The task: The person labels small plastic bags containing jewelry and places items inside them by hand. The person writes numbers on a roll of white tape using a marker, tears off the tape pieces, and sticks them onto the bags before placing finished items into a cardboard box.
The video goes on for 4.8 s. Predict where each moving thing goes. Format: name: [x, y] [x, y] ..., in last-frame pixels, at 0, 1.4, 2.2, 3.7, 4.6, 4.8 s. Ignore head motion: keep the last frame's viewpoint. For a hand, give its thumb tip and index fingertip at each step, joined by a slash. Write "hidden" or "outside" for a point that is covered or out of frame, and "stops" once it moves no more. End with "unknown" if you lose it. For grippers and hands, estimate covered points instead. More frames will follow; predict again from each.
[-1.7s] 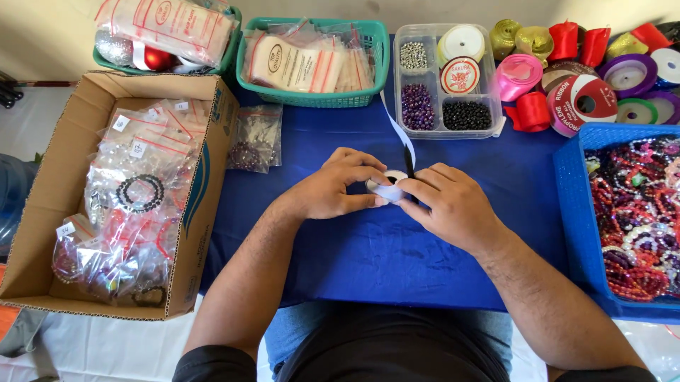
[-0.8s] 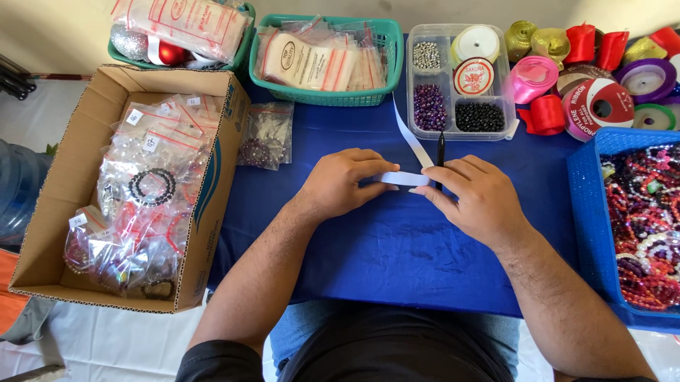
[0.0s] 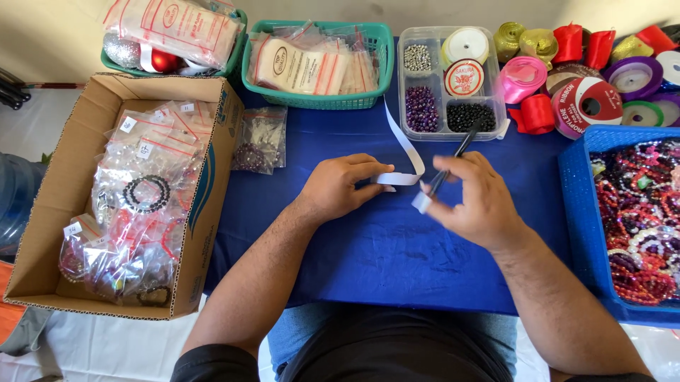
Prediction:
black marker with white end: [446, 170] [445, 207] [447, 207] [446, 207] [446, 206] [465, 207]
right hand: [421, 199]/[439, 160] [411, 193]/[416, 185] [411, 190]/[417, 186] [412, 191]/[418, 185] [412, 189]/[417, 184] [427, 176]/[431, 171]

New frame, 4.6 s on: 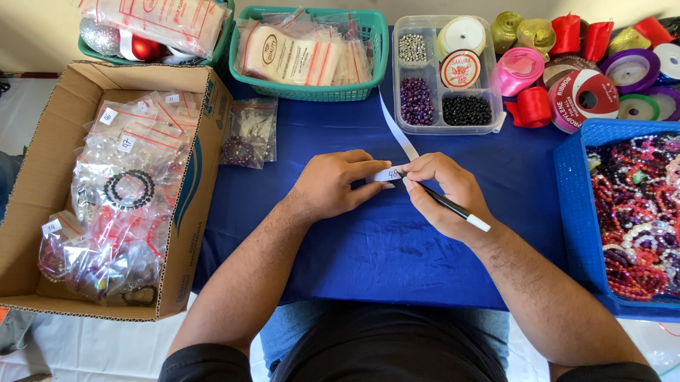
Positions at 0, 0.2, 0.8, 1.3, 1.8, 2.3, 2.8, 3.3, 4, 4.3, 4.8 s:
white label tape roll: [381, 175] [380, 173] [381, 171] [383, 173] [382, 172] [387, 163] [387, 164] [384, 156] [378, 154] [382, 147] [378, 147]
black marker with white end: [444, 201] [464, 202] [486, 167] [488, 156] stops
small bag with purple bracelet: [249, 135] [249, 135] [249, 135] [249, 135] [249, 135] [249, 135] [249, 135] [249, 135] [249, 135] [249, 135] [258, 122]
white label numbered 48: [391, 174] [392, 170] [392, 170] [396, 171] [397, 168] [403, 164] [404, 160] [404, 158] [412, 131] [414, 132] [411, 138]
left hand: [385, 188]/[389, 165] [385, 187]/[386, 164] [387, 186]/[386, 163] [383, 186]/[387, 164] [382, 185]/[388, 160] [387, 184]/[396, 158] [386, 185]/[393, 157] [379, 175]/[388, 150] [380, 184]/[385, 156] [382, 178]/[386, 147] [275, 130]/[254, 120]
right hand: [409, 183]/[415, 178] [425, 170]/[430, 165] [501, 165]/[510, 139] [394, 183]/[406, 162] [397, 178]/[405, 159] [398, 174]/[410, 157] [402, 169]/[411, 159] [413, 166]/[415, 156] [408, 167]/[420, 136] [411, 166]/[421, 137] [409, 165]/[418, 143]

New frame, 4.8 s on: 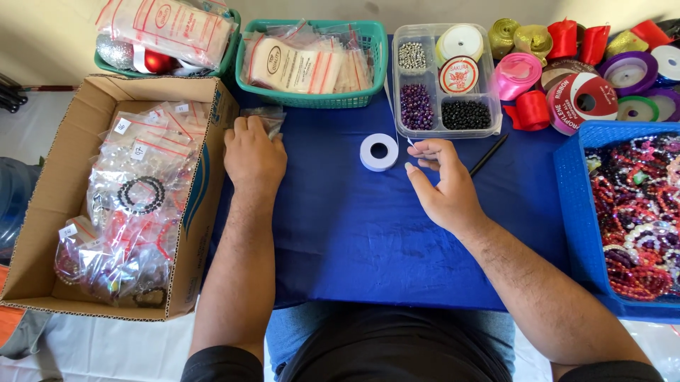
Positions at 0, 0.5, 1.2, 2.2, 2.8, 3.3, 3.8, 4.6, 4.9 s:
white label tape roll: [378, 152] [378, 152] [378, 152] [378, 152] [378, 152] [378, 152] [378, 152] [389, 177] [387, 181]
black marker with white end: [487, 157] [487, 157] [487, 157] [487, 157] [487, 157] [487, 157] [482, 163] [407, 157] [408, 156]
small bag with purple bracelet: [262, 129] [353, 157] [383, 205] [384, 206] [319, 174] [119, 206] [121, 195] stops
white label numbered 48: [410, 142] [404, 172] [393, 180] [395, 179] [319, 149] hidden hidden [124, 162] [124, 162]
left hand: [279, 137]/[259, 128] [340, 138]/[343, 140] [379, 172]/[390, 183] [387, 186]/[389, 187] [315, 160]/[318, 158] [122, 169]/[93, 152] [362, 189]/[358, 154] [382, 192]/[386, 175] [383, 201]/[393, 175]
right hand: [409, 168]/[417, 147] [413, 177]/[419, 173] [403, 179]/[402, 177] [404, 178]/[412, 162] [419, 168]/[423, 153] [416, 170]/[425, 156] [459, 158]/[478, 158] [395, 197]/[397, 174] [395, 197]/[400, 176]

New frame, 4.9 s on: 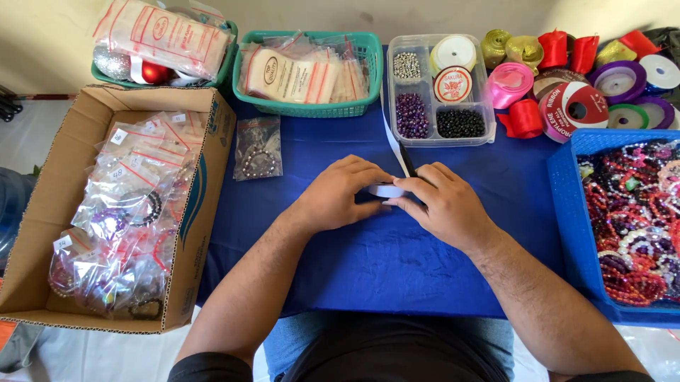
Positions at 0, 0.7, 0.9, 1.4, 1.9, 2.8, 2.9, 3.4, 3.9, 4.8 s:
black marker with white end: [406, 166] [419, 162] [421, 162] [463, 187] [455, 200] [444, 210] stops
right hand: [393, 205]/[398, 185] [400, 200]/[404, 178] [403, 198]/[405, 176] [449, 189]/[446, 171] [426, 186]/[421, 170] [412, 197]/[412, 191] stops

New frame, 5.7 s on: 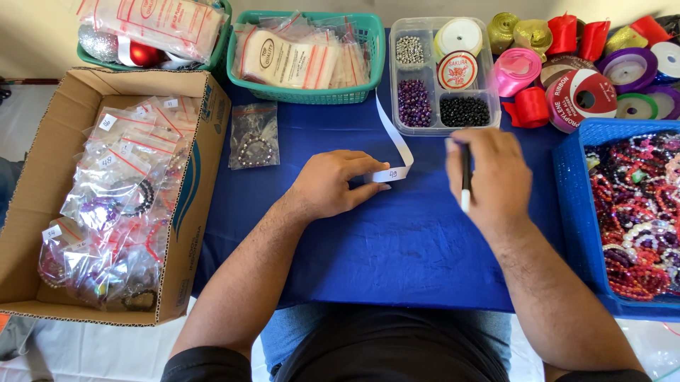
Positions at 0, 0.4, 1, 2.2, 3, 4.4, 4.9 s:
white label tape roll: [378, 177] [378, 176] [382, 173] [387, 166] [385, 166] [376, 156] [370, 151]
black marker with white end: [465, 176] [468, 169] [474, 164] stops
white label numbered 49: [393, 174] [393, 172] [398, 171] [403, 159] [402, 163] [410, 132] [404, 139]
left hand: [382, 190]/[387, 168] [381, 188]/[386, 167] [383, 188]/[388, 166] [383, 185]/[388, 161] [383, 180]/[387, 158] [372, 184]/[375, 157] [310, 137]/[287, 119]
right hand: [454, 147]/[460, 137] [487, 169]/[493, 142] [393, 183]/[403, 162] [400, 171]/[409, 162] [408, 169]/[414, 164] [405, 174]/[422, 141] [404, 178]/[416, 145]

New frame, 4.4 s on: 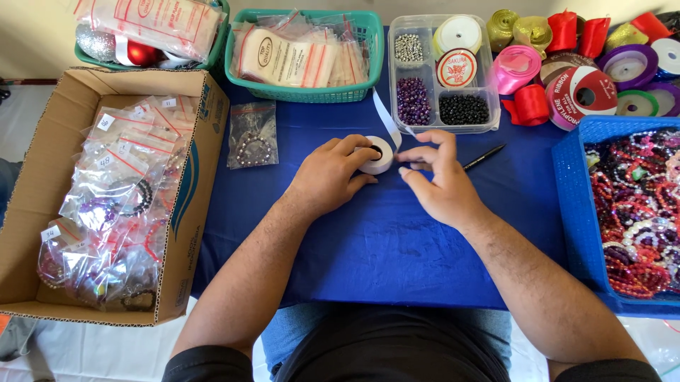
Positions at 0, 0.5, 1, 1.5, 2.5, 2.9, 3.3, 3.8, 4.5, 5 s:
black marker with white end: [474, 162] [474, 162] [474, 162] [474, 162] [474, 162] [474, 162] [462, 168] [460, 169] [438, 186] [417, 198]
small bag with pale and dark bead bracelet: [252, 135] [252, 135] [261, 118] [366, 190] [383, 203] [375, 194] [121, 159] [125, 190] stops
white label numbered 49: [409, 131] [403, 138] [405, 138] [393, 178] [392, 182] [375, 172] [262, 167] [119, 159] stops
left hand: [372, 183]/[375, 156] [309, 136]/[287, 118] [273, 110]/[264, 111] [362, 165]/[370, 163] [384, 190]/[387, 191] [369, 183]/[371, 185] [107, 146]/[110, 150] [233, 183]/[207, 154] [356, 177]/[364, 162] [358, 189]/[375, 167]
right hand: [404, 173]/[422, 139] [404, 176]/[416, 144] [413, 171]/[413, 143] [404, 182]/[414, 179] [401, 180]/[415, 169] [416, 168]/[423, 161] [474, 171]/[474, 155] [474, 173]/[472, 156] [436, 169]/[437, 151] [403, 187]/[395, 165]

